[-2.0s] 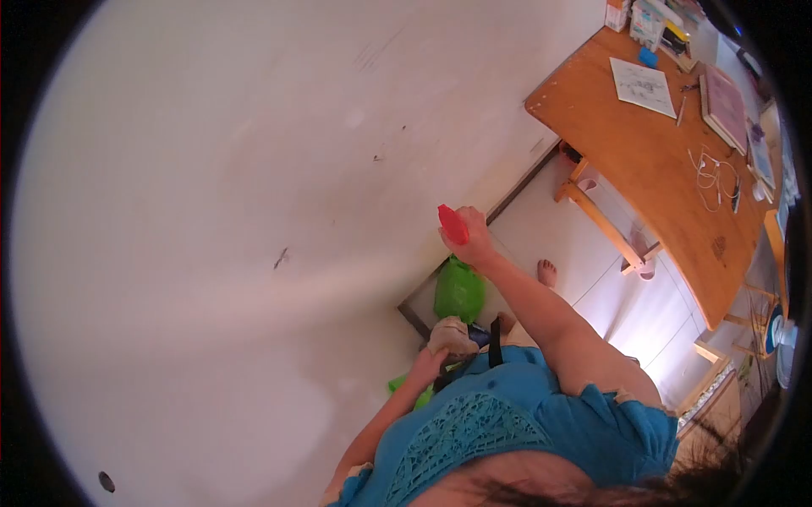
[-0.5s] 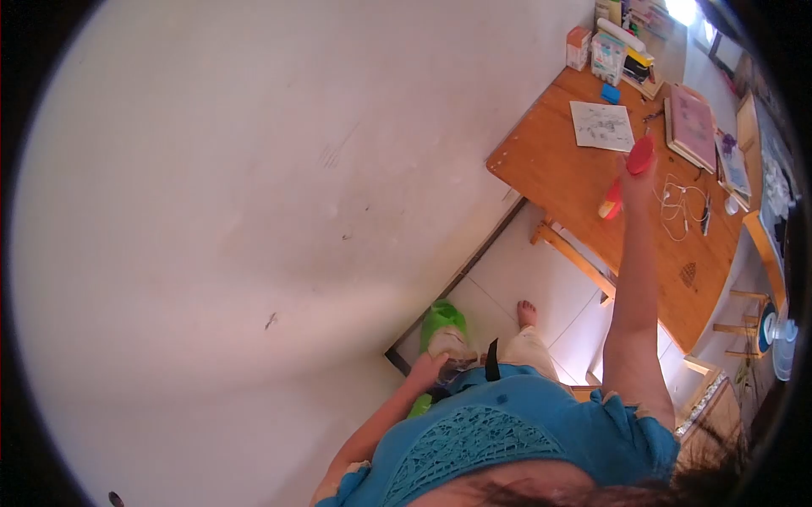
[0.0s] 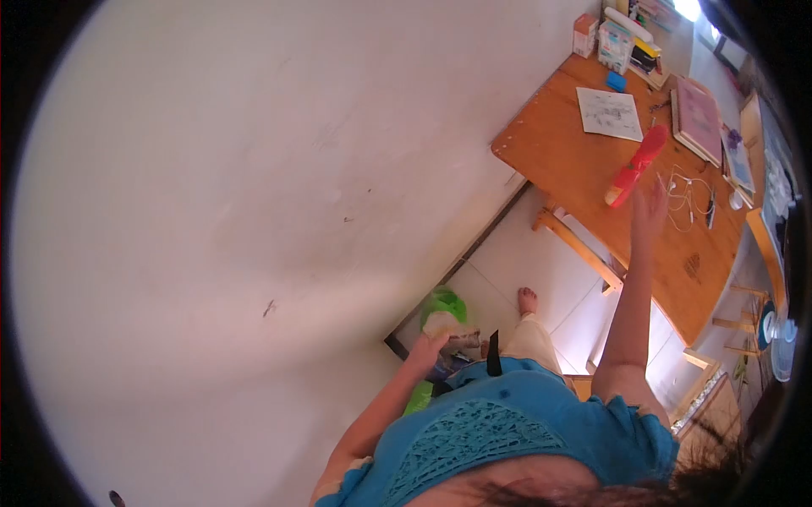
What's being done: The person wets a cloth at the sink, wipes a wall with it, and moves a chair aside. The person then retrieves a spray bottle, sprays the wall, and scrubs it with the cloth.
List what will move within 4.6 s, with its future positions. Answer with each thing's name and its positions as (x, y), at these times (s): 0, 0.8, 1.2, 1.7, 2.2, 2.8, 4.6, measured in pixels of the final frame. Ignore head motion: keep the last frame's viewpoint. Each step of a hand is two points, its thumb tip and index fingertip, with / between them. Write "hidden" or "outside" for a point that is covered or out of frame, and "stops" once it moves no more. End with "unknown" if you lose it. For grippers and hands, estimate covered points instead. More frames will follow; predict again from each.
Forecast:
beige cleaning cloth: (448, 330) (496, 180) (511, 88) (459, 96) (403, 173) (372, 185) (346, 237)
left hand: (449, 334)/(450, 326) (277, 261)/(259, 227) (135, 152)/(99, 136) (144, 126)/(111, 105) (153, 125)/(122, 100) (155, 130)/(124, 103) (158, 139)/(113, 111)
right hand: (638, 189)/(658, 179) (530, 162)/(510, 157) (501, 91)/(504, 89) (437, 100)/(456, 88) (410, 154)/(396, 152) (356, 168)/(375, 143) (340, 206)/(345, 190)

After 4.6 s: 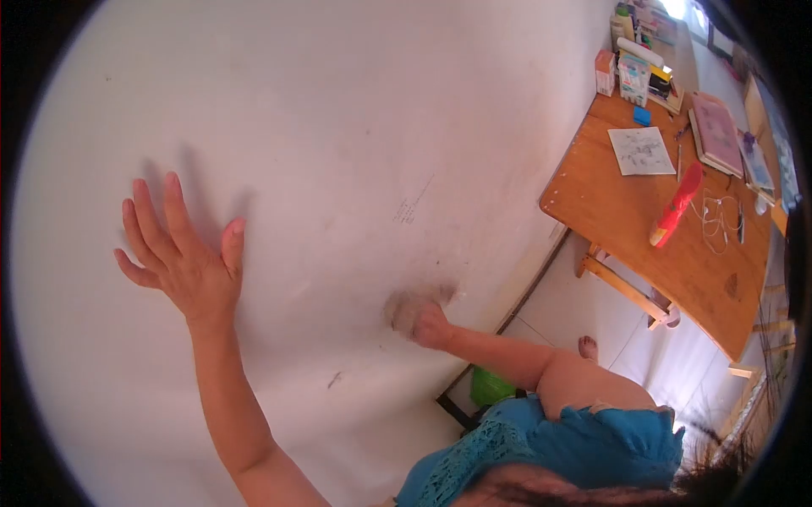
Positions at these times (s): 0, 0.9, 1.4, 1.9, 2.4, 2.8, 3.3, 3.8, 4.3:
beige cleaning cloth: (414, 308) (538, 127) (518, 180) (473, 256) (500, 244) (531, 228) (533, 174) (533, 161) (549, 138)
left hand: (234, 215)/(172, 173) (241, 201)/(178, 158) (251, 190)/(201, 143) (242, 195)/(198, 151) (250, 195)/(215, 140) (226, 210)/(183, 166) (227, 223)/(177, 178) (230, 214)/(187, 167) (241, 215)/(200, 160)
right hand: (406, 276)/(410, 260) (508, 132)/(514, 136) (495, 176)/(504, 180) (464, 238)/(477, 231) (486, 240)/(494, 234) (524, 216)/(511, 228) (505, 181)/(503, 192) (506, 164)/(509, 168) (523, 141)/(522, 150)

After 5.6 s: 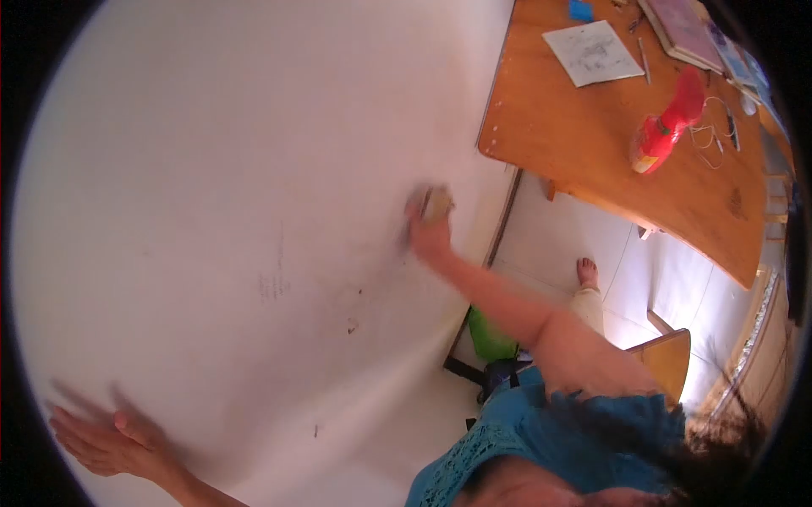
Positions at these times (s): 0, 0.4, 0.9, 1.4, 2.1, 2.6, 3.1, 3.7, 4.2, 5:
beige cleaning cloth: (431, 203) (415, 206) (428, 157) (439, 146) (460, 135) (460, 132) (482, 94) (467, 124) (514, 1) (492, 235)
right hand: (410, 203)/(425, 189) (388, 203)/(399, 181) (401, 152)/(419, 144) (409, 153)/(418, 154) (439, 117)/(449, 121) (451, 118)/(452, 125) (469, 95)/(463, 119) (449, 120)/(453, 124) (494, 6)/(503, 19) (487, 202)/(489, 199)

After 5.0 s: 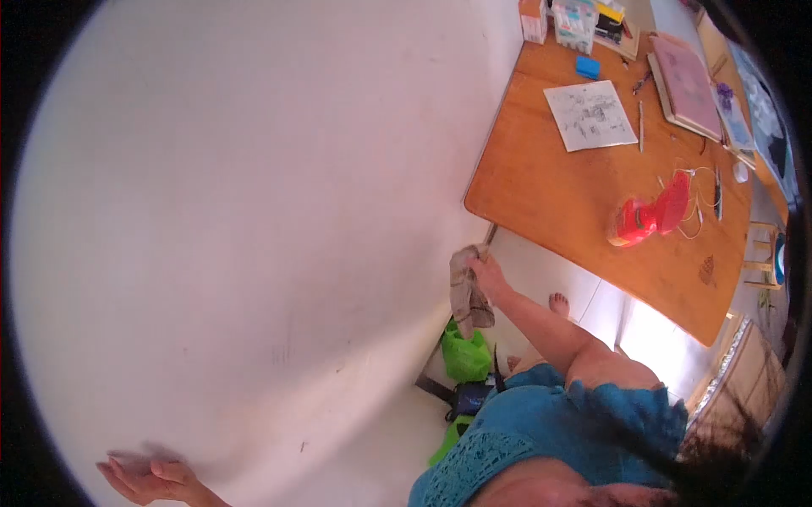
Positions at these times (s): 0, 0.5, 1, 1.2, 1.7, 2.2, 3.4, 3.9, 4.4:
beige cleaning cloth: (468, 289) (444, 171) (443, 132) (437, 108) (410, 184) (383, 236) (490, 42) (409, 142) (417, 127)
left hand: (152, 467)/(109, 463) (140, 461)/(103, 457) (145, 455)/(106, 464) (139, 460)/(104, 456) (141, 460)/(108, 462) (147, 468)/(105, 458) (145, 482)/(106, 470) (138, 470)/(104, 463) (132, 467)/(103, 464)
right hand: (466, 260)/(469, 254) (431, 171)/(440, 156) (429, 125)/(435, 118) (414, 120)/(423, 111) (387, 183)/(399, 158) (359, 240)/(369, 212) (507, 52)/(474, 40) (381, 176)/(392, 138) (392, 137)/(409, 121)

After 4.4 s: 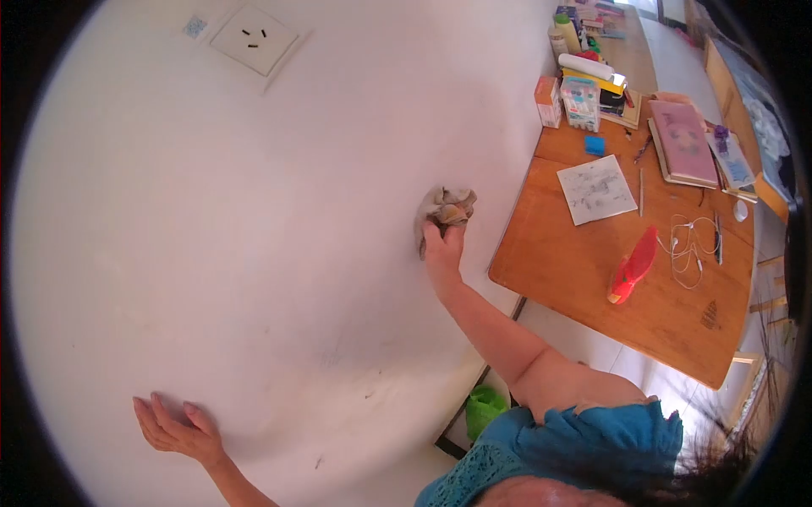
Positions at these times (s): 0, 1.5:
beige cleaning cloth: (445, 210) (365, 274)
right hand: (428, 217)/(440, 205) (350, 295)/(353, 283)

